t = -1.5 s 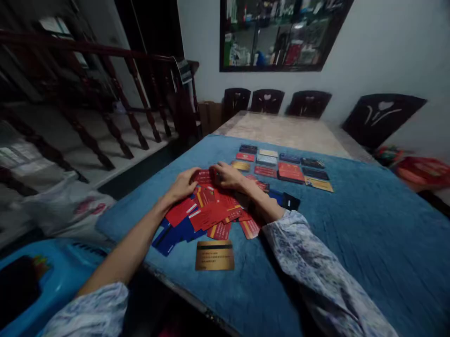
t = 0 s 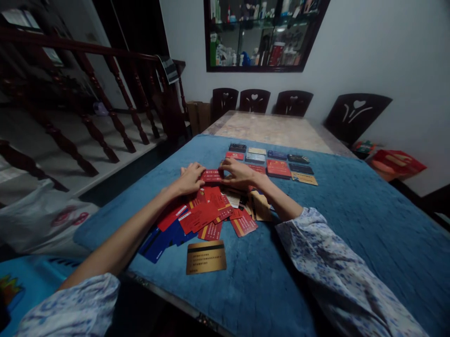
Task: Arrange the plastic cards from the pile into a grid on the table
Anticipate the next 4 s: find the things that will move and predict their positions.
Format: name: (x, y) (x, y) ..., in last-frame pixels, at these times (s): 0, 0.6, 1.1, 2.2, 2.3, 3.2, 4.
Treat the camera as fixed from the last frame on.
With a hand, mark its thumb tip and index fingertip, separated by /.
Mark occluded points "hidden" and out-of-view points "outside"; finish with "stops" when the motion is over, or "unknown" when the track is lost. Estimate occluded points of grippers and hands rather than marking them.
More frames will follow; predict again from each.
red card with white text: (212, 175) (230, 172) (240, 168) (254, 166) stops
left hand: (203, 182)/(208, 174) (220, 178)/(224, 172) (230, 172)/(235, 168) (244, 171)/(247, 169) stops
right hand: (220, 182)/(220, 176) (237, 180)/(237, 175) (248, 175)/(247, 171) (260, 174)/(261, 171) (261, 174)/(260, 171) stops

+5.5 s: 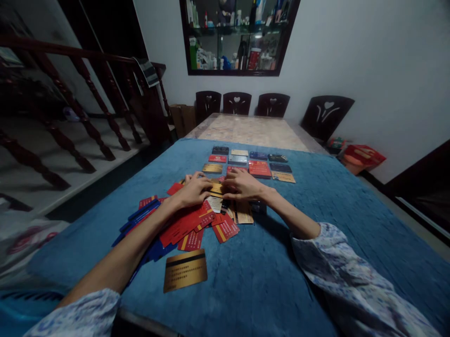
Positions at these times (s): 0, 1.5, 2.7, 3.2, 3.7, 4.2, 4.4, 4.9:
left hand: (210, 193)/(213, 192) (212, 188)/(215, 192) (206, 188)/(214, 178) (208, 189)/(213, 177) (207, 190)/(212, 177) (208, 190)/(211, 180) (208, 190)/(211, 182) (207, 190)/(210, 184)
right hand: (222, 198)/(224, 190) (233, 187)/(230, 190) (232, 184)/(224, 176) (229, 188)/(225, 181) (227, 188)/(225, 183) (231, 189)/(226, 183) stops

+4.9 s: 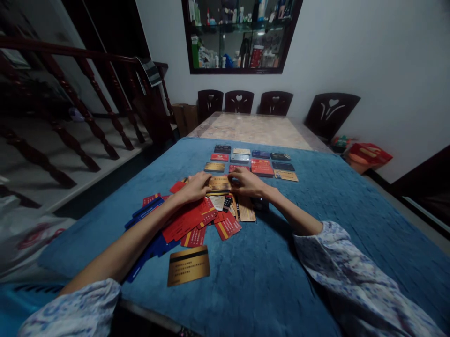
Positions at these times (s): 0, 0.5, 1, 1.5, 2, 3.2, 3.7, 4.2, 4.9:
gold patterned card: (220, 183) (216, 179) (214, 171) (214, 166) stops
left hand: (209, 188)/(212, 182) (206, 184)/(210, 177) (205, 177)/(208, 172) (205, 173)/(209, 166) (205, 171)/(208, 167) (205, 171)/(210, 167) (205, 170)/(210, 163) (209, 175)/(216, 173) (225, 183)/(227, 185)
right hand: (231, 190)/(227, 181) (227, 186)/(225, 180) (224, 179)/(224, 173) (224, 175)/(224, 169) (224, 172)/(223, 170) (223, 170)/(220, 170) (223, 167)/(220, 166) (228, 179)/(222, 181) (235, 183)/(231, 184)

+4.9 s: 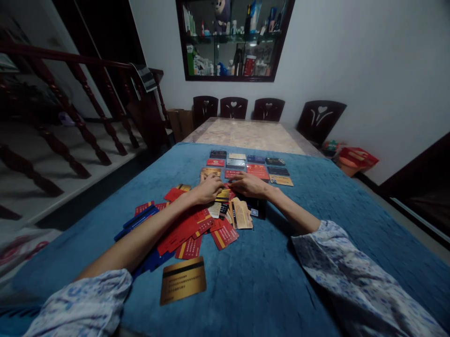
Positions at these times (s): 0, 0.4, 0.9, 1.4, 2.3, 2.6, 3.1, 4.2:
red card with white text: (231, 194) (232, 190) (233, 190) (240, 189) (239, 181) stops
left hand: (221, 189)/(224, 191) (222, 191)/(223, 193) (222, 189)/(225, 193) (231, 191)/(231, 195) (227, 181)/(232, 184) (227, 179)/(233, 182) (227, 179)/(234, 177) (228, 181)/(232, 174)
right hand: (231, 189)/(227, 190) (239, 191)/(235, 192) (240, 196)/(238, 192) (249, 193)/(244, 192) (249, 180)/(246, 181) (251, 178)/(246, 176) (251, 181)/(245, 176) (250, 184)/(244, 171)

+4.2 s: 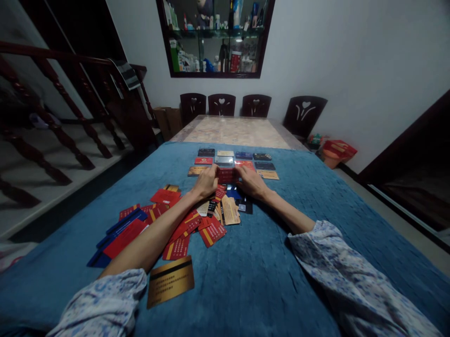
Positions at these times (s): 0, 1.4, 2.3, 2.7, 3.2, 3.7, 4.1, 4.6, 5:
left hand: (216, 179)/(220, 172) (211, 178)/(216, 172) (213, 176)/(216, 173) (212, 176)/(214, 175) (214, 176)/(215, 174) (212, 176)/(215, 176) (212, 177)/(216, 177) (213, 181)/(219, 180) (222, 186)/(227, 184)
right hand: (238, 181)/(232, 169) (232, 178)/(230, 172) (230, 176)/(230, 173) (232, 175)/(231, 174) (233, 176)/(231, 174) (233, 175)/(232, 174) (232, 175)/(232, 172) (238, 174)/(235, 174) (248, 189)/(241, 188)

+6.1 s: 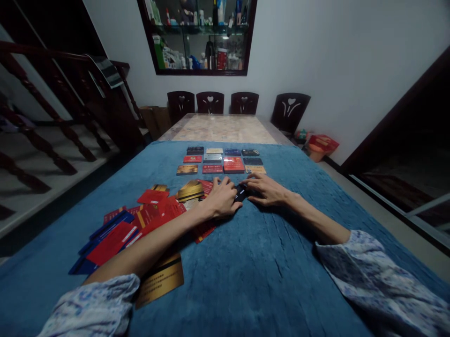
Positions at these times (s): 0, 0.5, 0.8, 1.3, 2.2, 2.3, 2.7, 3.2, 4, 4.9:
dark blue card: (240, 191) (243, 194) (244, 194) (244, 194) (241, 186) (241, 186) (240, 185) (240, 186) (240, 187) (247, 177)
left hand: (242, 204)/(236, 200) (241, 206)/(239, 204) (241, 206)/(237, 205) (239, 203)/(237, 204) (227, 188)/(237, 184) (227, 188)/(237, 183) (227, 189)/(237, 180) (227, 190)/(235, 180) (233, 194)/(235, 182) (241, 184)/(242, 176)
right hand: (248, 199)/(243, 195) (250, 200)/(240, 193) (252, 201)/(242, 194) (253, 199)/(245, 195) (253, 182)/(246, 180) (253, 183)/(245, 179) (252, 188)/(245, 179) (251, 192)/(243, 179) (248, 194)/(242, 181) (258, 184)/(252, 173)

